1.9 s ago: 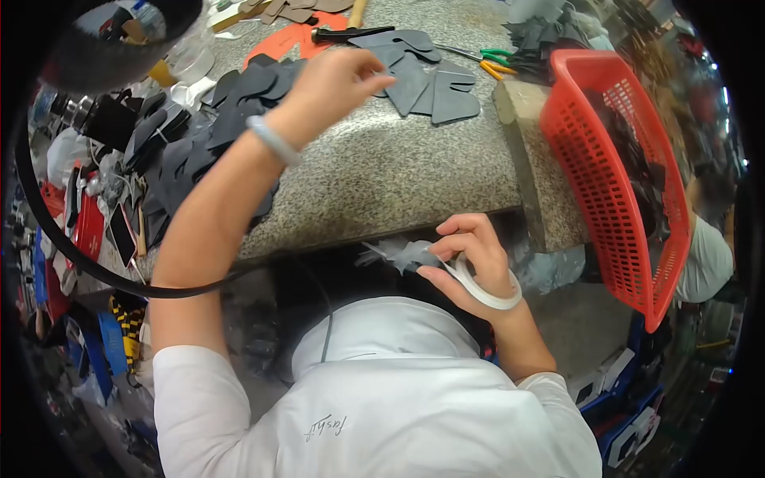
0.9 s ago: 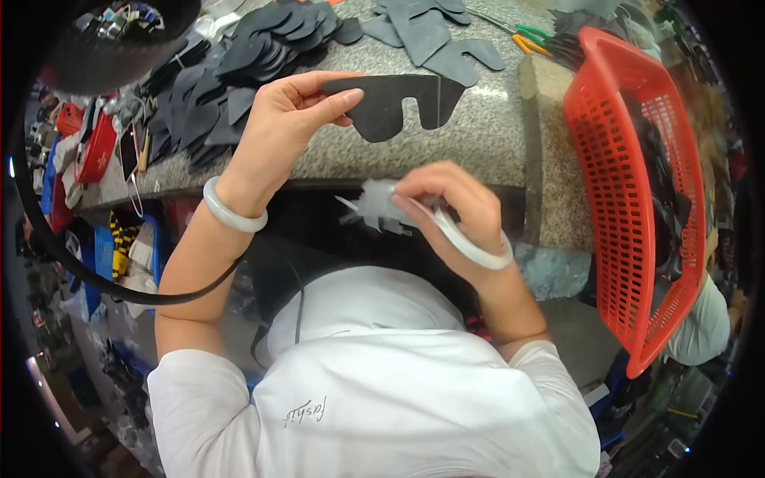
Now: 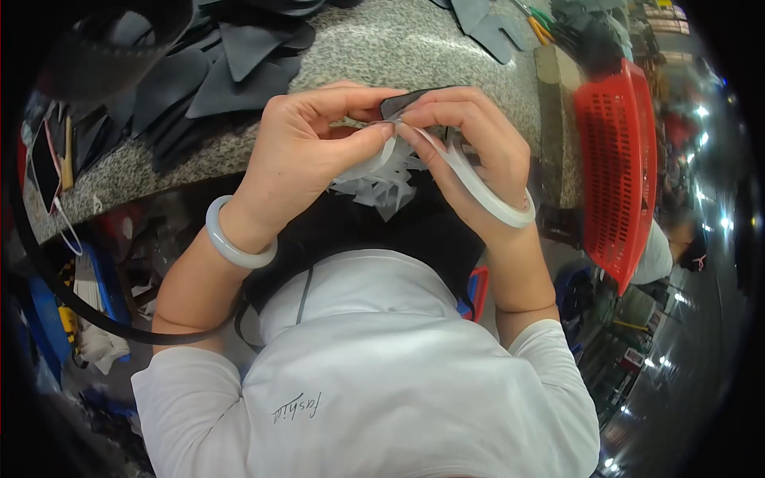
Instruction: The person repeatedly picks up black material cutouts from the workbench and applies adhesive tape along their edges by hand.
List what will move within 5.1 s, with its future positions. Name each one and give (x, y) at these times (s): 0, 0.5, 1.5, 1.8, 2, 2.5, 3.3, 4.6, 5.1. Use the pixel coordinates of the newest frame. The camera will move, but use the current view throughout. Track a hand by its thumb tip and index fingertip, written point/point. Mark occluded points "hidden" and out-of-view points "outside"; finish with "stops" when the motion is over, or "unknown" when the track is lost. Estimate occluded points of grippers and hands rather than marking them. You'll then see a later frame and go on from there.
white tape roll: (493, 191) (554, 185) (517, 228) (516, 234) (517, 236) (559, 216) (527, 196) (530, 247) (525, 245)
bunch of clear film scraps: (380, 179) (464, 187) (447, 216) (450, 219) (451, 222) (445, 242) (447, 179) (465, 240) (466, 243)
black notched cutout: (404, 102) (495, 128) (481, 151) (490, 154) (495, 152) (461, 168) (453, 129) (449, 154) (436, 132)
left hand: (384, 134)/(403, 93) (438, 140)/(470, 115) (449, 170)/(436, 178) (448, 172)/(437, 182) (451, 168)/(441, 180) (404, 139)/(394, 151) (438, 106)/(445, 97) (457, 118)/(453, 102) (439, 111)/(442, 97)
right hand: (409, 133)/(417, 118) (485, 115)/(516, 105) (446, 192)/(456, 178) (447, 194)/(461, 185) (454, 191)/(467, 189) (531, 185)/(538, 178) (487, 155)/(493, 155) (485, 224)/(499, 227) (469, 240)/(489, 245)

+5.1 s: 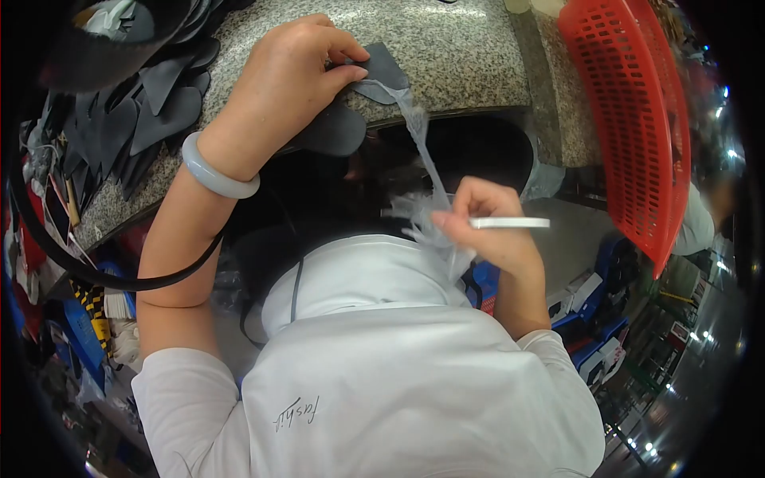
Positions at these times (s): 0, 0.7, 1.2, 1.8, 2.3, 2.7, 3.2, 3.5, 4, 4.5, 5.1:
white tape roll: (512, 222) (541, 264) (464, 218) (469, 206) (439, 201) (433, 212) (478, 146) (480, 184) (470, 207) (520, 166) (516, 182)
bunch of clear film scraps: (430, 225) (439, 238) (362, 181) (371, 192) (352, 175) (338, 180) (357, 178) (374, 154) (368, 146) (426, 127) (384, 157)
black notched cutout: (349, 98) (345, 101) (338, 104) (349, 115) (342, 101) (348, 99) (319, 98) outside outside hidden hidden
black notched cutout: hidden hidden hidden hidden hidden hidden hidden outside outside (444, 31) (393, 66)
left hand: (358, 73)/(359, 56) (350, 71)/(354, 54) (325, 117)/(321, 63) (337, 110)/(346, 123) (325, 141)/(310, 136) (325, 154)/(313, 145) (275, 100)/(282, 93) unknown
right hand: (434, 220)/(462, 225) (480, 249)/(503, 249) (385, 192)/(412, 186) (378, 161)/(404, 170) (351, 137)/(382, 148) (347, 144)/(373, 156) (387, 131)/(437, 126) (410, 166)/(436, 150) (395, 168)/(407, 156) (442, 112)/(457, 101) (407, 115)/(417, 95)

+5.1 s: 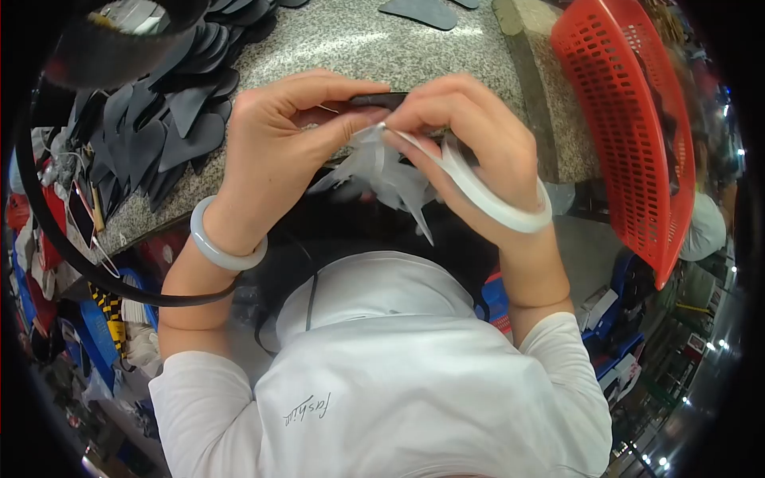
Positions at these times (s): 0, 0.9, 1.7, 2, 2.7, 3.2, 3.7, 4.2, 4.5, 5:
white tape roll: (496, 194) (473, 228) (467, 231) (465, 232) (501, 153) (527, 195) (535, 210) (549, 222) (525, 222) (502, 218)
bunch of clear film scraps: (380, 177) (369, 199) (366, 212) (365, 217) (422, 169) (422, 188) (442, 202) (475, 219) (443, 218) (431, 207)
black notched cutout: (382, 100) (418, 130) (418, 148) (397, 162) (377, 119) (405, 117) (410, 120) (384, 128) (373, 139) hidden
left hand: (367, 116)/(386, 87) (368, 136)/(380, 142) (366, 176)/(373, 176) (361, 164)/(367, 169) (330, 102)/(334, 90) (390, 117)/(401, 99) (413, 113)/(396, 95) (382, 121)/(390, 74) (384, 126)/(371, 93) outside
right hand: (400, 140)/(405, 123) (408, 184)/(399, 164) unknown

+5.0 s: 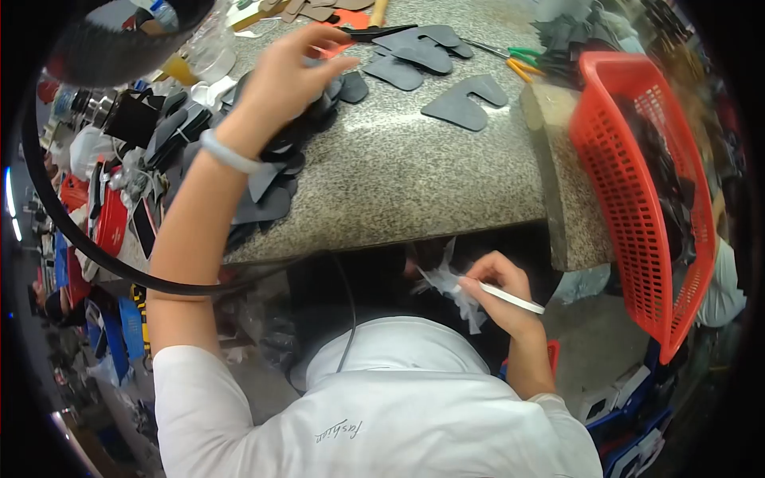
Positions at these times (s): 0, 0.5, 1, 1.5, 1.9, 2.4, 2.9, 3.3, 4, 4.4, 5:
white tape roll: (512, 299) (509, 318) (532, 290) (521, 290) (503, 315) (502, 309) (494, 302) (484, 319) (515, 320) (505, 283) (482, 303)
bunch of clear film scraps: (452, 287) (443, 280) (453, 266) (429, 282) (434, 277) (438, 288) (435, 277) (414, 262) (438, 291) (435, 273) (415, 266)
black notched cutout: (461, 102) (458, 109) (406, 153) (443, 237) (407, 268) (406, 279) (399, 272) (406, 232) (386, 183) (392, 187) (370, 212)
left hand: (352, 66)/(339, 41) (463, 123)/(442, 97) (419, 143)/(420, 134) (402, 243)/(435, 226) (425, 248)/(435, 237) (423, 252)/(424, 255) (424, 234)/(425, 241) (410, 187)/(398, 201) (374, 138)/(386, 145) (402, 217)/(399, 201) (358, 223)/(349, 225)
right hand: (462, 283)/(473, 277) (458, 299)/(470, 295) (470, 243)/(479, 235) (454, 225)/(481, 186) (451, 252)/(450, 251) (445, 263)/(446, 260) (444, 260)/(439, 252) (427, 274)/(441, 274) (467, 296)/(488, 288) (463, 249)/(476, 246) (433, 262)/(451, 259)

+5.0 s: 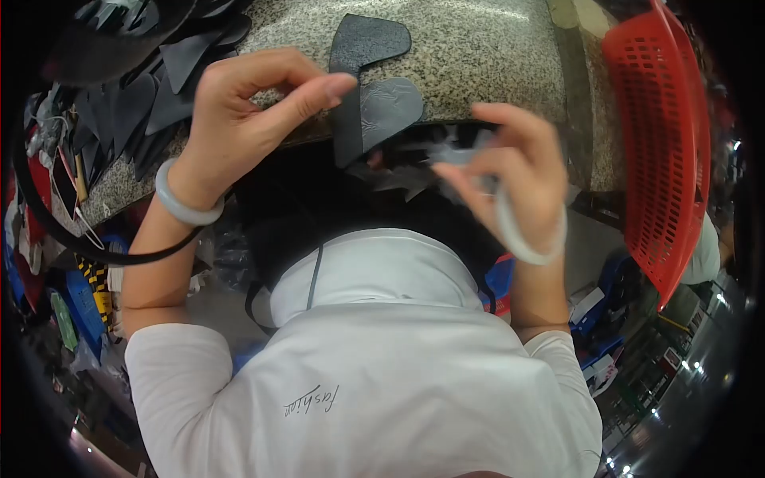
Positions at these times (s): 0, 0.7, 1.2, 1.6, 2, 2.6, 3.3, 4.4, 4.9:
white tape roll: (526, 229) (500, 206) (510, 229) (617, 222) (609, 196) (560, 153) (554, 154) (524, 224) (559, 222)
bunch of clear film scraps: (428, 170) (383, 182) (406, 231) (459, 195) (529, 159) (473, 131) (473, 140) (371, 208) (435, 202)
black notched cutout: (362, 86) (363, 102) (392, 144) (301, 70) hidden hidden hidden hidden hidden
black notched cutout: outside outside outside outside outside outside outside (448, 65) (444, 90)
left hand: (345, 102)/(326, 107) (350, 160)/(350, 144) (358, 202)/(366, 187) (241, 117)/(256, 112) unknown
right hand: (452, 165)/(485, 164) (407, 173)/(418, 158) (402, 197)/(403, 188) (612, 163)/(606, 150) (583, 137)/(587, 138) (499, 110)/(509, 102) (490, 108)/(503, 103) (409, 196)/(418, 179) (465, 113)/(486, 86)

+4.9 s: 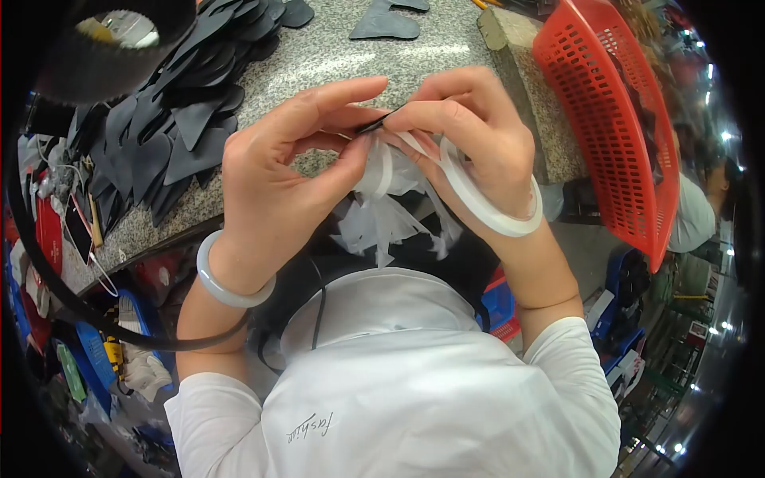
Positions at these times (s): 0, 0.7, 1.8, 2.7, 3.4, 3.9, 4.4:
white tape roll: (490, 197) (481, 241) (539, 186) (497, 198) (482, 306) (456, 229) (450, 215)
bunch of clear film scraps: (388, 203) (377, 233) (431, 199) (414, 196) (375, 247) (358, 227) (357, 228)
black notched cutout: (377, 123) (414, 156) (376, 117) (360, 174) (334, 130) (369, 147) (387, 136)
left hand: (362, 143)/(373, 80) (378, 146)/(382, 110) (366, 111)/(364, 92) (404, 139)/(405, 143) (336, 90)/(348, 94) (373, 122)/(373, 115) (384, 136)/(382, 129)
right hand: (400, 137)/(404, 113) (419, 194)/(410, 186) (492, 156)/(507, 151) (417, 152)/(428, 136) (403, 285)/(402, 283) (374, 194)/(386, 185) (369, 181)/(379, 172)

